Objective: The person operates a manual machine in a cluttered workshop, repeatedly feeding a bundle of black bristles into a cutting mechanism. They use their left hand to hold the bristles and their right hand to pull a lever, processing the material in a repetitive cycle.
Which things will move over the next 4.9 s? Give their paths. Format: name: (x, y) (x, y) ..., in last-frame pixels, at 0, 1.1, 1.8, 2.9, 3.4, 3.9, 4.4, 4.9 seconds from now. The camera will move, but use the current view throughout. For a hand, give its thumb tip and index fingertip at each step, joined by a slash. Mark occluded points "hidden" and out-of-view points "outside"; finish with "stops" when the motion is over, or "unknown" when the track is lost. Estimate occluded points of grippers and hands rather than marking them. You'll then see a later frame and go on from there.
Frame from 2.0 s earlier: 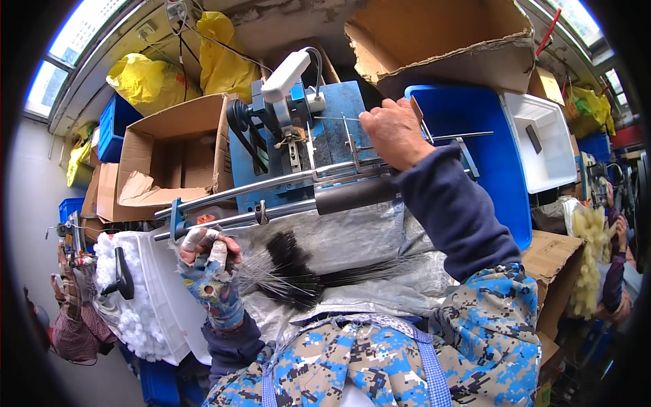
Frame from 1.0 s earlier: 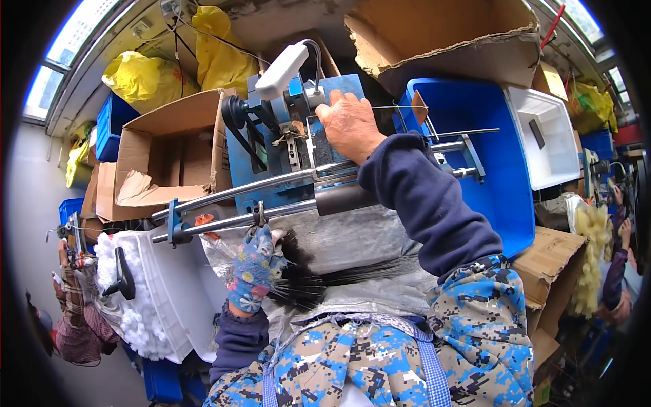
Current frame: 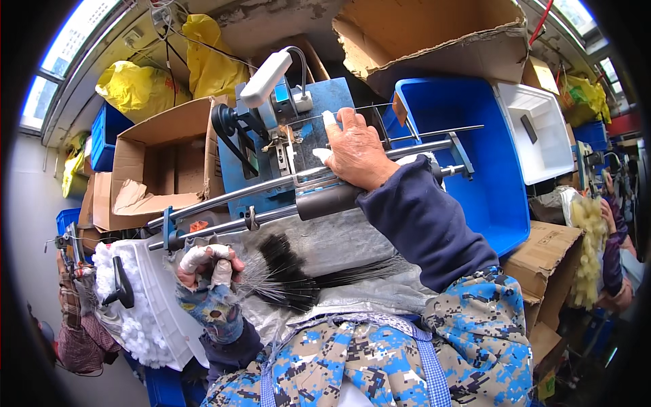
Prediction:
sliding metal carriage with dark grip: (336, 199) (345, 197) (348, 198) (346, 201) (341, 198) (311, 206) (346, 196) (346, 196)
small bunch of black wire brushes: (213, 270) (190, 279) (274, 255) (219, 272) (226, 268) (218, 275) (216, 274) (262, 278)
thin wire brush: (344, 113) (392, 172) hidden hidden hidden hidden hidden hidden
thin wire brush: hidden hidden (362, 112) (355, 109) (348, 112) (322, 117) (354, 111) hidden
left hand: (219, 261)/(202, 245) (182, 263)/(171, 250) (274, 257)/(274, 236) (228, 267)/(195, 247) (234, 261)/(203, 240) (227, 265)/(197, 244) (220, 266)/(186, 243) (275, 275)/(256, 260)
right hand: (322, 158)/(331, 123) (387, 194)/(381, 188) (316, 127)/(316, 124) (319, 123)/(315, 118) (327, 156)/(335, 124) (300, 163)/(312, 126) (363, 125)/(358, 121) (312, 267)/(290, 247)

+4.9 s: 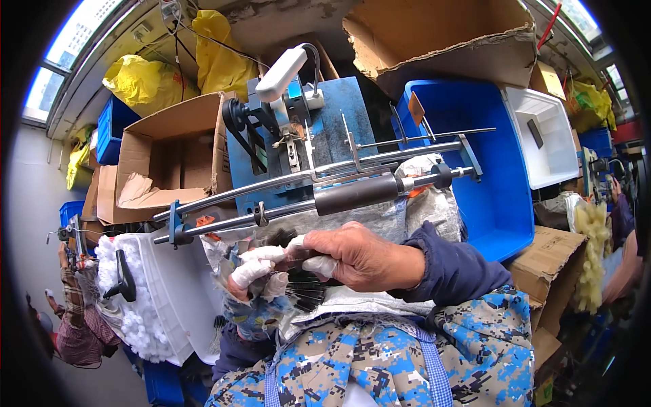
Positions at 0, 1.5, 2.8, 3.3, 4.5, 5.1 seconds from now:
small bunch of black wire brushes: (271, 275) (237, 269) (228, 270) (198, 281) (270, 274) (249, 280)
thin wire brush: (310, 251) (363, 107) (360, 112) (396, 171) hidden hidden
left hand: (283, 272)/(265, 256) (248, 265)/(222, 242) (240, 263)/(213, 242) (207, 270)/(179, 255) (277, 273)/(268, 249) (230, 277)/(241, 260)
right hand: (321, 265)/(299, 244) (327, 124)/(321, 117) (353, 143)/(356, 120) (397, 194)/(385, 185) (330, 124)/(326, 121) (327, 123)/(320, 120)

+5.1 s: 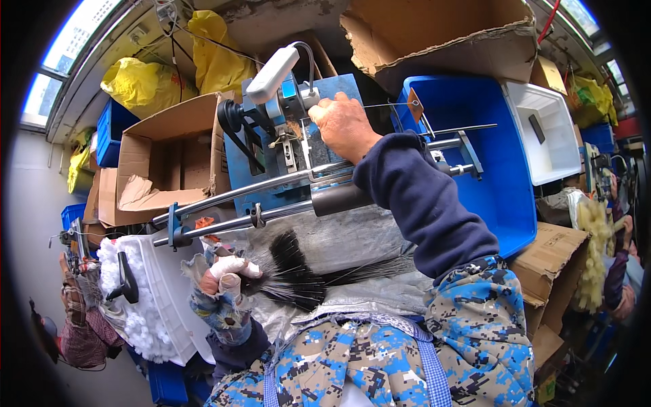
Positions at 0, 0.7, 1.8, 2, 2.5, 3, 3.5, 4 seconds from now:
sliding metal carriage with dark grip: (352, 198) (351, 196) (296, 207) (318, 202) (357, 192) stops
small bunch of black wire brushes: (246, 282) (254, 274) (215, 260) (224, 261) (258, 266) (264, 264) (228, 259) (245, 262)
thin wire brush: (364, 107) (355, 107) (315, 117) (327, 113) (363, 108) hidden hidden hidden
thin wire brush: hidden hidden hidden hidden hidden (323, 241) (369, 113) (366, 115)
left hand: (227, 279)/(239, 262) (249, 259)/(252, 251) (230, 250)/(223, 244) (233, 253)/(231, 247) (266, 263)/(266, 252) (270, 252)/(270, 247) (206, 242)/(211, 221) (227, 241)/(233, 224)
right hand: (324, 121)/(318, 119) (341, 154)/(346, 124) (290, 161)/(301, 123) (307, 159)/(317, 122) (372, 118)/(369, 118) (335, 248)/(321, 234) (331, 124)/(330, 120) (331, 126)/(327, 123)

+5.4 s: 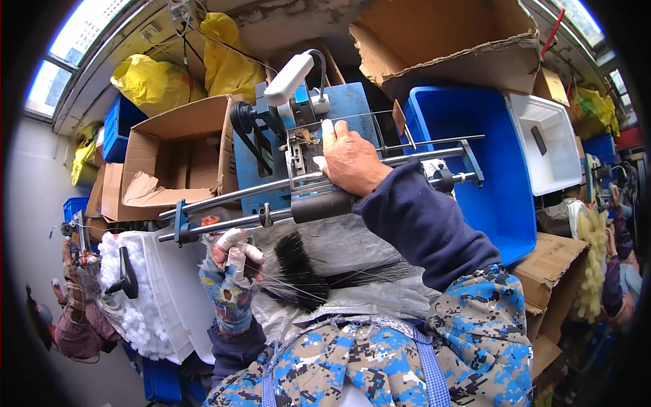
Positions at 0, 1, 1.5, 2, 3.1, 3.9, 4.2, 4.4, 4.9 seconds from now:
sliding metal carriage with dark grip: (331, 205) (359, 197) (358, 202) (358, 202) (353, 200) (358, 195) stops
small bunch of black wire brushes: (248, 268) (264, 260) (277, 256) (255, 270) (258, 262) (214, 290) (199, 300) (246, 275) (282, 273)
thin wire brush: hidden (346, 203) (374, 121) (372, 123) (363, 114) (373, 113) (377, 149) hidden hidden
left hand: (233, 245)/(241, 230) (280, 258)/(267, 230) (276, 261)/(273, 229) (264, 265)/(250, 245) (267, 256)/(239, 230) (222, 280)/(191, 263) (208, 285)/(175, 271) (260, 269)/(228, 255) (281, 274)/(277, 251)
right hand: (322, 162)/(332, 130) (340, 210)/(328, 196) (340, 130)/(340, 127) (340, 132)/(339, 129) (341, 159)/(351, 127) (367, 121)/(368, 103) (404, 170)/(391, 161) (342, 272)/(326, 246) (350, 261)/(348, 253)

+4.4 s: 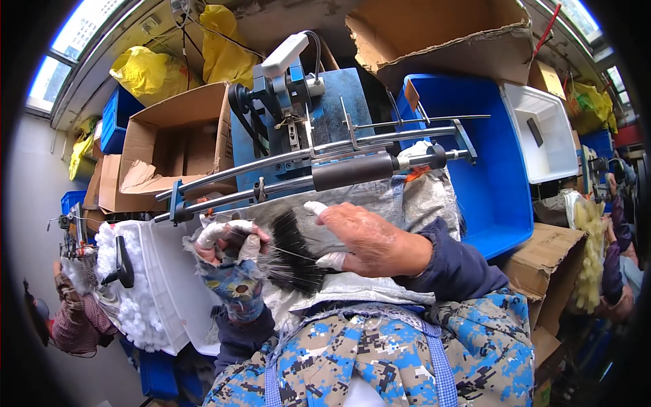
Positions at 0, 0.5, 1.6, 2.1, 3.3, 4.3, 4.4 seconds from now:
sliding metal carriage with dark grip: (352, 171) (352, 171) (355, 178) (353, 179) (314, 184) (354, 168) (354, 168)
small bunch of black wire brushes: (239, 244) (276, 253) (222, 240) (242, 242) (246, 240) (261, 236) (266, 236)
thin wire brush: hidden hidden (367, 99) (365, 100) (328, 100) hidden hidden
thin wire brush: hidden hidden hidden hidden hidden (329, 186) (342, 172)
left hand: (254, 240)/(222, 223) (275, 255)/(271, 231) (235, 236)/(199, 206) (256, 238)/(224, 208) (258, 236)/(234, 209) (282, 234)/(262, 206) (283, 237)/(268, 208)
right hand: (336, 244)/(320, 216) (345, 241)/(343, 233) (331, 110)/(329, 107) (328, 109)/(326, 108) (305, 143)/(317, 109) (336, 208)/(315, 190) (340, 187)/(321, 170)

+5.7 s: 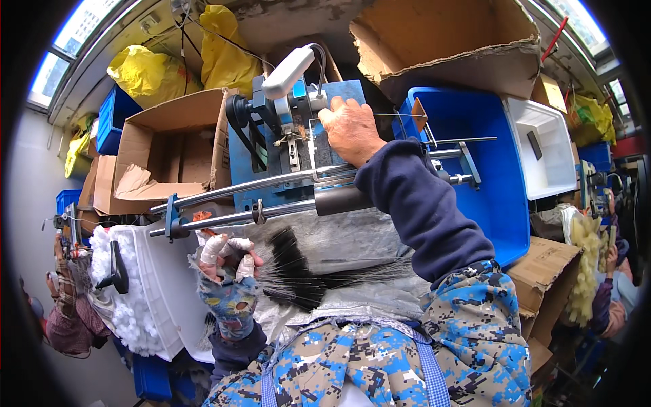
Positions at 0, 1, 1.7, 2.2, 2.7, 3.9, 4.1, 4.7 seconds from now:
sliding metal carriage with dark grip: (355, 198) (327, 202) (356, 196) (357, 197) (355, 197) (351, 199) (353, 199) (332, 201)
small bunch of black wire brushes: (234, 264) (244, 262) (247, 260) (278, 271) (282, 258) (236, 266) (241, 269) (241, 263)
thin wire brush: (370, 115) (344, 114) (369, 111) hidden hidden hidden hidden hidden
thin wire brush: hidden hidden hidden (309, 255) (377, 108) (365, 111) (367, 110) (348, 114)
left hand: (247, 257)/(220, 230) (261, 259)/(234, 232) (257, 257)/(230, 232) (287, 264)/(265, 256) (279, 257)/(281, 228) (248, 265)/(223, 239) (252, 265)/(226, 239) (258, 259)/(236, 235)
right hand: (334, 124)/(329, 121) (314, 155)/(329, 120) (369, 119)/(368, 111) (315, 275)/(295, 247) (339, 120)/(334, 117) (324, 124)/(322, 121) (329, 126)/(329, 114) (320, 156)/(334, 121)

